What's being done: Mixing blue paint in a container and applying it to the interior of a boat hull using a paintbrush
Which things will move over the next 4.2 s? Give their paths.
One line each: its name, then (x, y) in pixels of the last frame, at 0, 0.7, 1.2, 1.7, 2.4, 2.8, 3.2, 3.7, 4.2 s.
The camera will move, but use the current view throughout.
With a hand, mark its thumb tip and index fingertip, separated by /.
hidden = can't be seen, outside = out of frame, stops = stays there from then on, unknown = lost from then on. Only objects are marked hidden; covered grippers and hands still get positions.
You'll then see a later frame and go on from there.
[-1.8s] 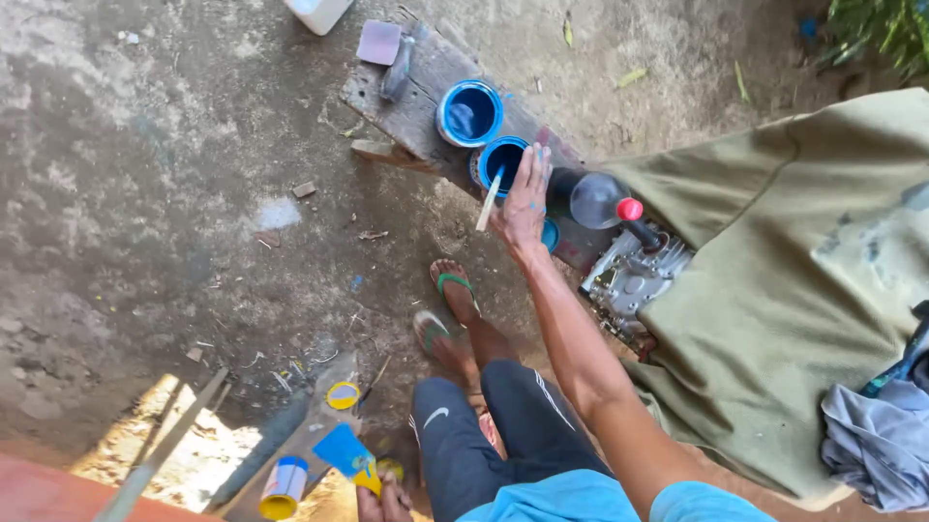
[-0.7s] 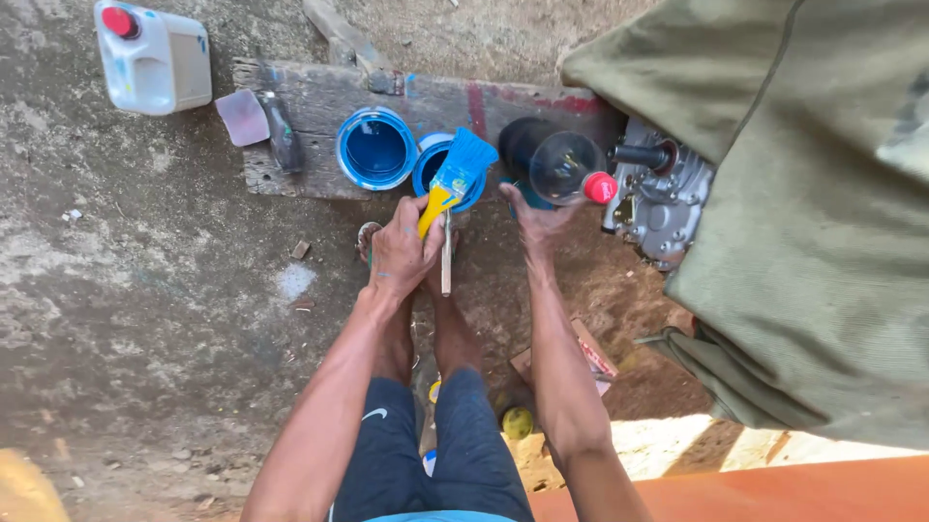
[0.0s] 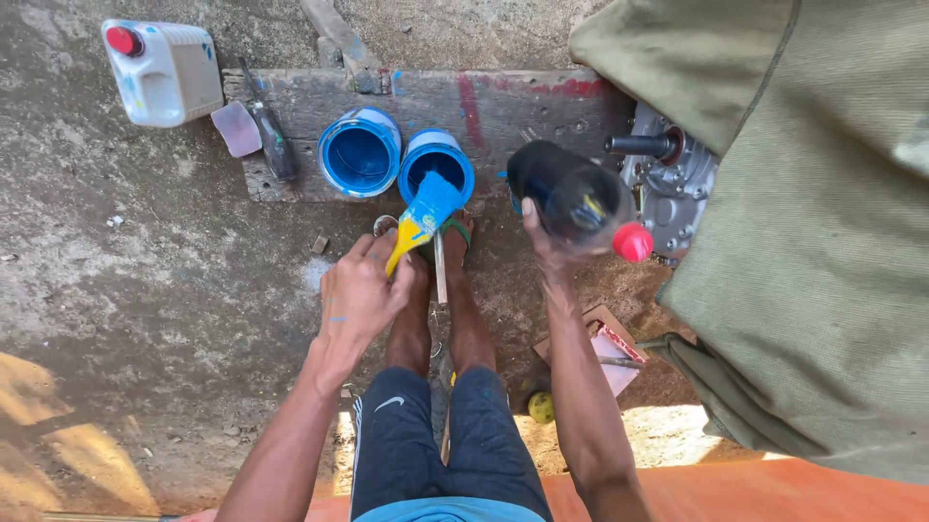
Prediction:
yellow-handled paintbrush: (412, 232) (433, 200) (423, 204) (447, 167) (457, 185) stops
plastic cola bottle of dark liquid: (572, 199) (573, 245) (559, 160) (563, 232) (561, 292) (545, 289) (529, 288) (532, 296) (541, 259)
red bottle cap: (631, 242) (632, 299) (608, 192) (642, 280) (630, 337) (599, 330) (573, 320) (573, 324) (585, 299)
wooden stirring stick: (440, 261) (440, 261) (440, 261) (440, 261) (409, 223) (413, 209) (429, 193) (419, 216) (419, 209)
left hand: (405, 258)/(399, 237) (419, 231)/(409, 217) (410, 239)/(399, 223) (448, 201)/(424, 155) (417, 261)/(404, 232) (432, 233)/(406, 214) (448, 237)/(442, 211) (418, 259)/(417, 231) (423, 255)/(427, 228)
right hand: (527, 183)/(620, 181) (537, 245)/(558, 244) (516, 179)/(586, 155) (528, 190)/(524, 192) (532, 226)/(544, 230) (534, 230)/(556, 232) (531, 236)/(560, 234) (537, 233)/(572, 228) (528, 160)/(578, 141)

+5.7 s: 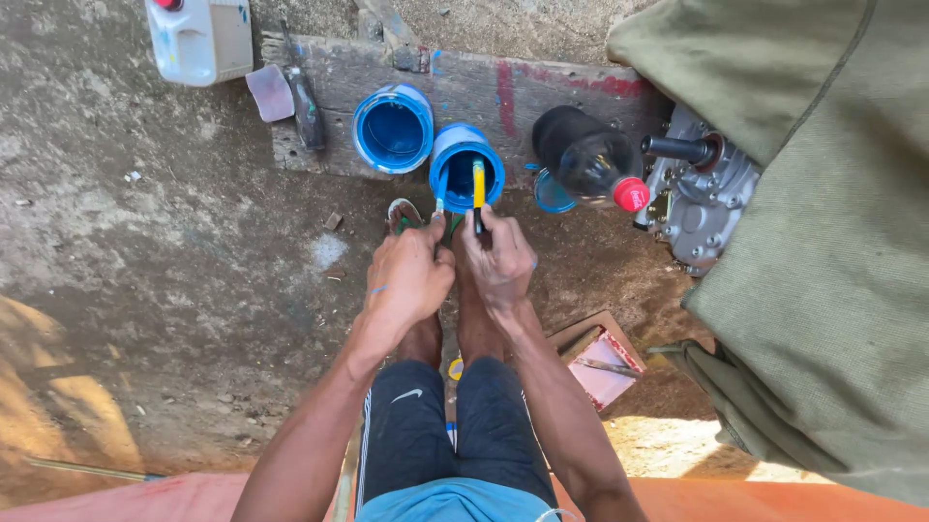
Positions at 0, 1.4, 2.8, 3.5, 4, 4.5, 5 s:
plastic cola bottle of dark liquid: (584, 157) (595, 159) (464, 357) (411, 329) (405, 310) (413, 302) (430, 299)
red bottle cap: (630, 194) (650, 198) (472, 416) (415, 376) (394, 344) (391, 315) (380, 307)
wooden stirring stick: (441, 197) (350, 83) (360, 122) stops
left hand: (445, 252)/(446, 220) (375, 173)/(354, 130) (460, 407)/(415, 391) (380, 365)/(390, 341) (367, 354)/(403, 335) (382, 320)/(408, 300) (405, 318)/(418, 297)
right hand: (471, 216)/(478, 216) (550, 190)/(636, 160) (445, 363)/(453, 306) (385, 344)/(426, 281) (397, 322)/(424, 270) (394, 320)/(436, 269) (408, 321)/(450, 271)

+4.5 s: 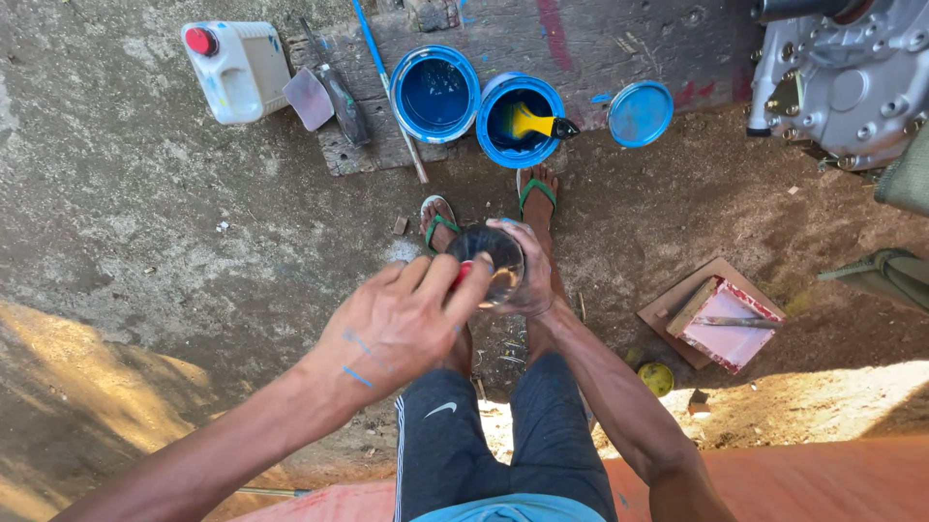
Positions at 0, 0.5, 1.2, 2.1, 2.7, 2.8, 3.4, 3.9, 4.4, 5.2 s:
plastic cola bottle of dark liquid: (488, 264) (506, 260) (512, 235) (510, 235) (512, 237) stops
red bottle cap: (462, 273) (448, 271) (430, 269) (419, 273) (419, 274) (419, 271) (424, 270) (428, 269) (432, 267) (448, 249)
left hand: (456, 293)/(481, 263) (482, 285)/(492, 258) (449, 282)/(426, 250) (434, 284)/(414, 255) (437, 285)/(416, 257) (436, 284)/(416, 256) (440, 283)/(421, 254) (444, 282)/(424, 254) (449, 280)/(426, 252) (463, 263)/(445, 232)
right hand: (472, 298)/(507, 230) (487, 297)/(523, 231) (488, 273)/(529, 222) (484, 274)/(522, 231) (491, 276)/(527, 230) (492, 274)/(528, 232) (495, 276)/(531, 228) stops

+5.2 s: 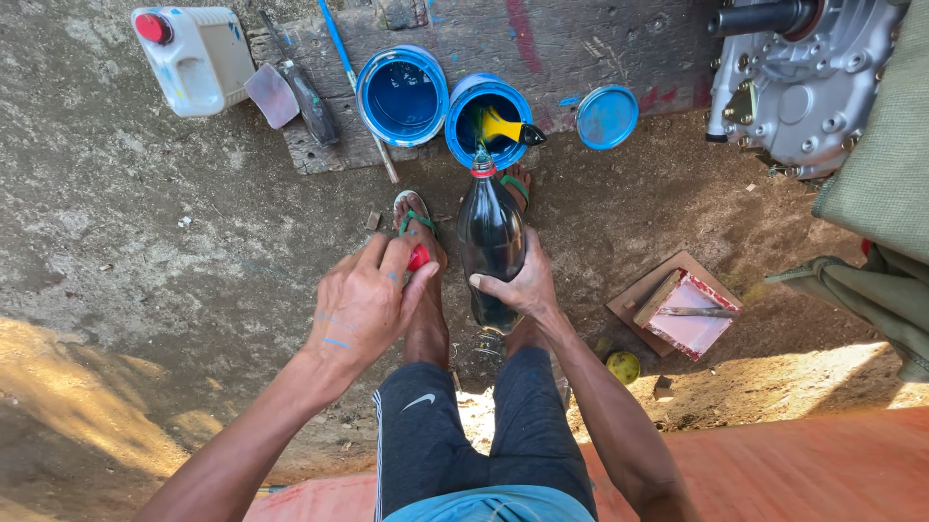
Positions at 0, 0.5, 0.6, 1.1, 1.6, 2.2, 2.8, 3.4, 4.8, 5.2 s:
yellow-handled paintbrush: (502, 128) (502, 128) (502, 128) hidden hidden hidden hidden hidden (480, 136) (491, 151)
plastic cola bottle of dark liquid: (491, 239) (505, 250) (540, 251) (660, 60) (670, 28) (687, 16) outside outside (648, 37) (648, 37)
red bottle cap: (418, 258) (496, 227) (526, 243) (693, 105) (728, 71) (717, 43) hidden hidden (737, 48) (737, 48)
blue paint can: (488, 122) (488, 122) (488, 122) (488, 122) (488, 122) (488, 122) (488, 122) (488, 122) (500, 123) (501, 141)
left hand: (433, 273)/(415, 242) (514, 248)/(490, 211) (546, 265)/(517, 228) (727, 115)/(731, 118) (739, 114)/(755, 90) (735, 88)/(725, 71) (765, 75)/(774, 69) (733, 12)/outside (517, 132)/(444, 127) (521, 160)/(455, 134)
right hand: (474, 279)/(508, 229) (490, 280)/(530, 217) (502, 282)/(553, 216) (592, 95)/(667, 27) (616, 58)/(674, 20) (632, 62)/(702, 13) (683, 33)/outside (675, 30)/outside (478, 151)/(487, 126) (497, 180)/(488, 166)

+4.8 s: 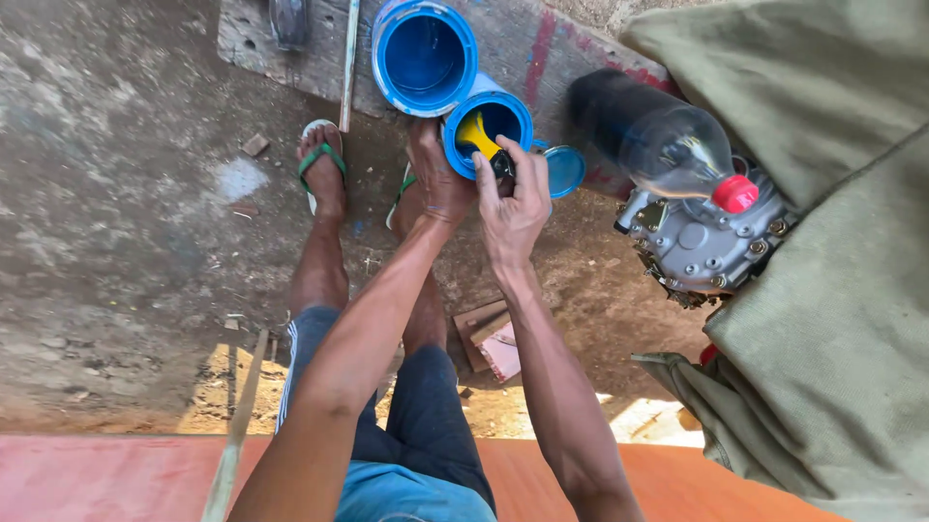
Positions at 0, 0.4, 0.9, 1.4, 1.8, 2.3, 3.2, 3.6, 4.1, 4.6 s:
yellow-handled paintbrush: (480, 139) (483, 158) (492, 164) (490, 165) (477, 160) (481, 171) (482, 168) (500, 168) (479, 158) (483, 165)
blue paint can: (486, 130) (484, 149) (483, 151) (474, 153) (466, 155) (486, 155) stops
left hand: (494, 147)/(433, 104) (490, 175)/(446, 119) (492, 179)/(450, 118) (480, 178)/(443, 127) (464, 175)/(431, 132) (480, 176)/(455, 130) (478, 174)/(452, 127) (475, 178)/(445, 128) (470, 169)/(439, 127) (481, 180)/(450, 128)
right hand: (480, 155)/(502, 137) (482, 190)/(481, 174) (489, 187)/(492, 174) (493, 176)/(499, 164) (472, 177)/(476, 166) (477, 186)/(479, 174) (483, 176)/(491, 168) (508, 182)/(520, 176) (477, 165)/(485, 156) (476, 188)/(482, 174)

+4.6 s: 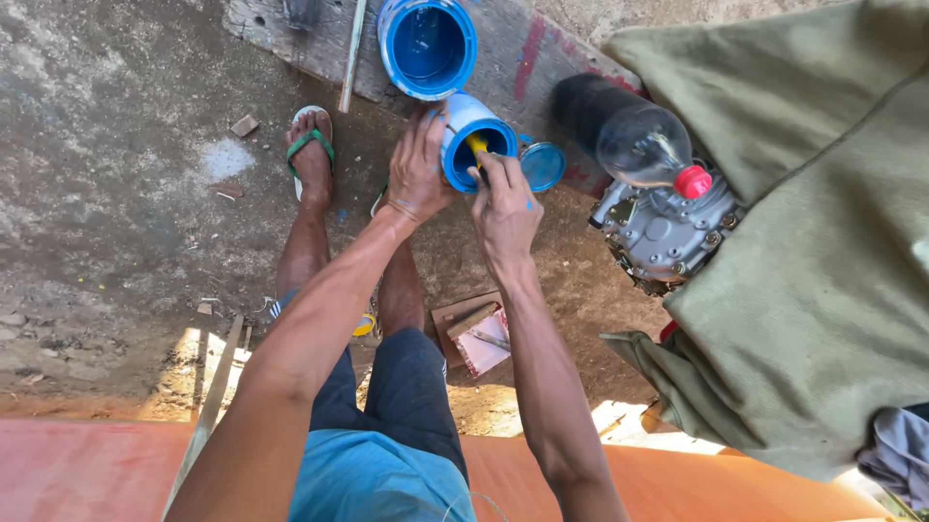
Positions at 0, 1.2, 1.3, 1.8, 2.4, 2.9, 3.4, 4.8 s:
yellow-handled paintbrush: (478, 146) (470, 146) (479, 149) (460, 149) (518, 187) (520, 192) (485, 214) (433, 286)
blue paint can: (476, 144) (469, 141) (471, 144) (465, 144) (475, 153) (478, 149) (464, 154) (399, 208)
left hand: (473, 163)/(449, 111) (468, 161)/(432, 109) (469, 163)/(435, 111) (465, 163)/(428, 112) (475, 177)/(458, 117) (474, 174)/(477, 121) (456, 169)/(474, 134) (400, 231)/(412, 199)
right hand: (469, 168)/(476, 155) (473, 161)/(478, 148) (486, 169)/(490, 157) (463, 161)/(467, 149) (570, 203)/(560, 204) (541, 210)/(543, 205) (499, 237)/(499, 236) (446, 300)/(449, 302)

